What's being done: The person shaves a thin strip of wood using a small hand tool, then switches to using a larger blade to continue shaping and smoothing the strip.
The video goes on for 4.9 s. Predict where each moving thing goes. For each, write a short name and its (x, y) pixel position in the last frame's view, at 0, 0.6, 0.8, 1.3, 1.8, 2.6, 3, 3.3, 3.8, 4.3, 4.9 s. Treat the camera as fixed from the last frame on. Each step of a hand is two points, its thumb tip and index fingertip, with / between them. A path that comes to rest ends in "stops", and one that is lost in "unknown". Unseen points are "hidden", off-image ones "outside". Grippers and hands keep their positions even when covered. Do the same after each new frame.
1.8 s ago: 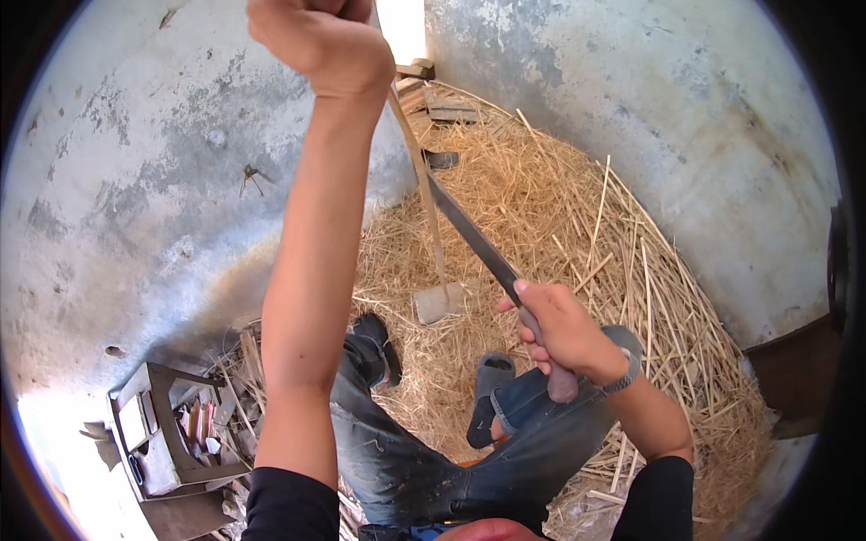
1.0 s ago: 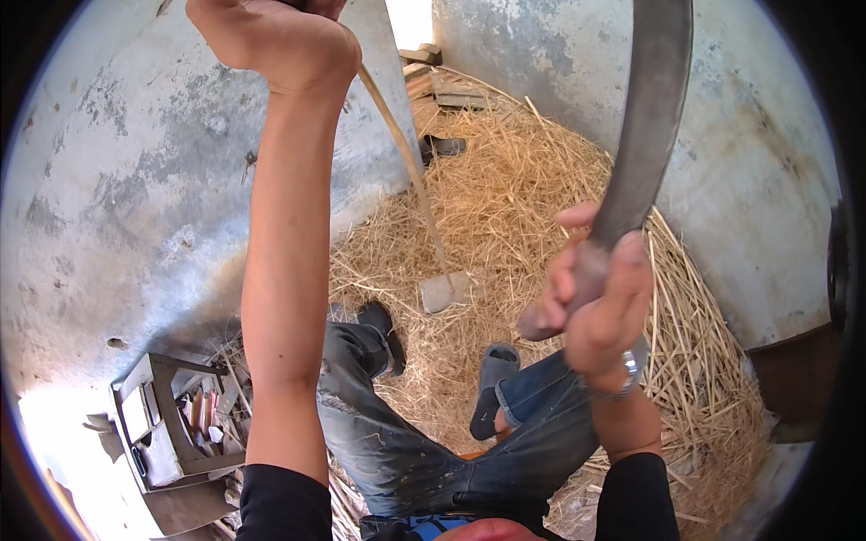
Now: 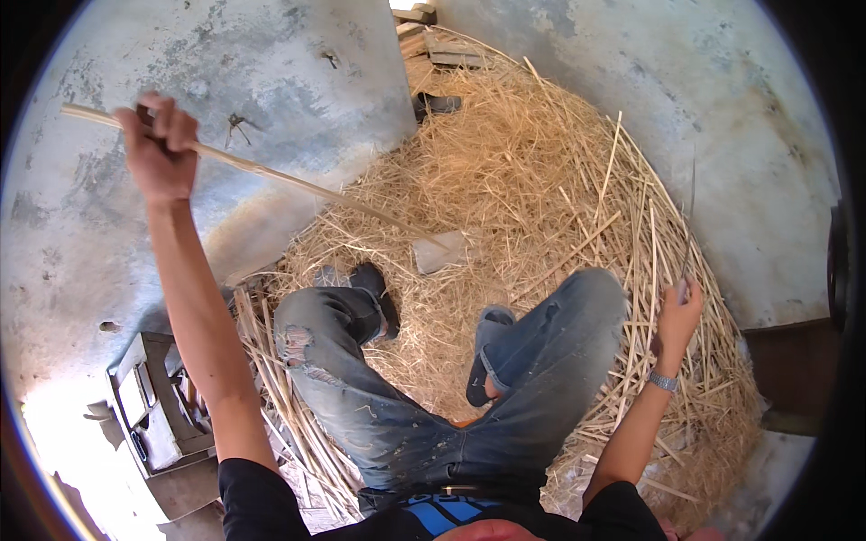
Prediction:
long thin bamboo strip: (271, 173) (283, 249) (280, 247) (312, 230) (344, 267) (342, 280) (353, 286) (352, 279) (346, 273) (349, 268) (355, 264)
large curved machete: (686, 250) (645, 349) stops
left hand: (118, 118)/(161, 108) (212, 226)/(242, 221) (209, 233)/(234, 226) (193, 319)/(218, 276) (225, 365)/(254, 318) (223, 378)/(252, 332) (231, 374)/(259, 333) (234, 367)/(261, 331) (237, 356)/(266, 321) (231, 362)/(259, 328) (230, 358)/(259, 326)
right hand: (674, 286)/(685, 276) (553, 376)/(569, 372) (532, 369)/(548, 362) (533, 367)/(547, 359) (535, 365)/(548, 355) (561, 378)/(575, 369) (536, 380)/(543, 379) (569, 385)/(576, 377) (517, 373)/(521, 363) (548, 399)/(569, 392) (587, 375)/(599, 374)

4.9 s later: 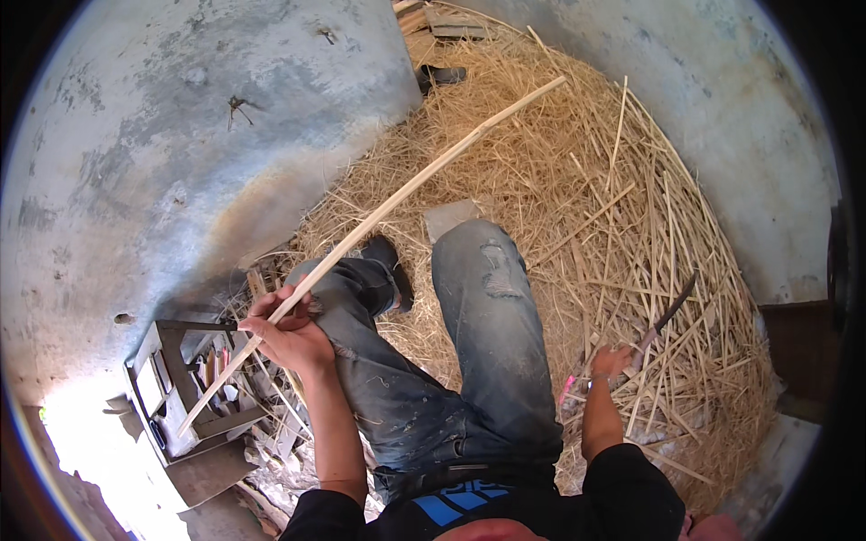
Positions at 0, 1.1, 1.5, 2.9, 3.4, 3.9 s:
long thin bamboo strip: (363, 229) (353, 245) (353, 246) (358, 259) (396, 164) (442, 135)
small knife with pink handle: (570, 384) hidden hidden (728, 266) (480, 106) (489, 63)
left hand: (237, 329)/(266, 295) (243, 337)/(273, 303) (245, 338)/(272, 305) (258, 329)/(290, 297) (313, 233)/(362, 196) (389, 233)/(387, 197)
right hand: (607, 348)/(619, 347) (579, 370)/(596, 369) (567, 373)/(572, 372) (712, 247)/(733, 206) (448, 70)/(449, 45) (469, 58)/(465, 32)

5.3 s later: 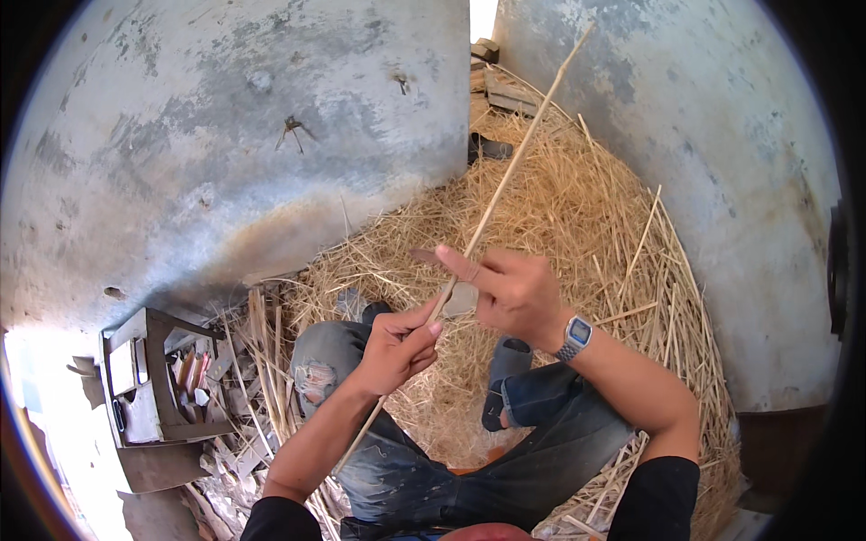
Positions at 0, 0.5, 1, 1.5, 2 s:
long thin bamboo strip: (474, 243) (464, 249) (459, 253) (455, 262) (436, 255)
small knife with pink handle: (467, 272) (448, 299) (462, 264) (455, 287) (454, 310)
left hand: (439, 325)/(454, 294) (437, 316)/(453, 293) (440, 345)/(459, 291) (435, 349)/(454, 294) (429, 338)/(441, 279)
right hand: (490, 276)/(445, 241) (472, 308)/(424, 273) (490, 273)/(452, 230) (467, 306)/(430, 268) (455, 315)/(430, 281)

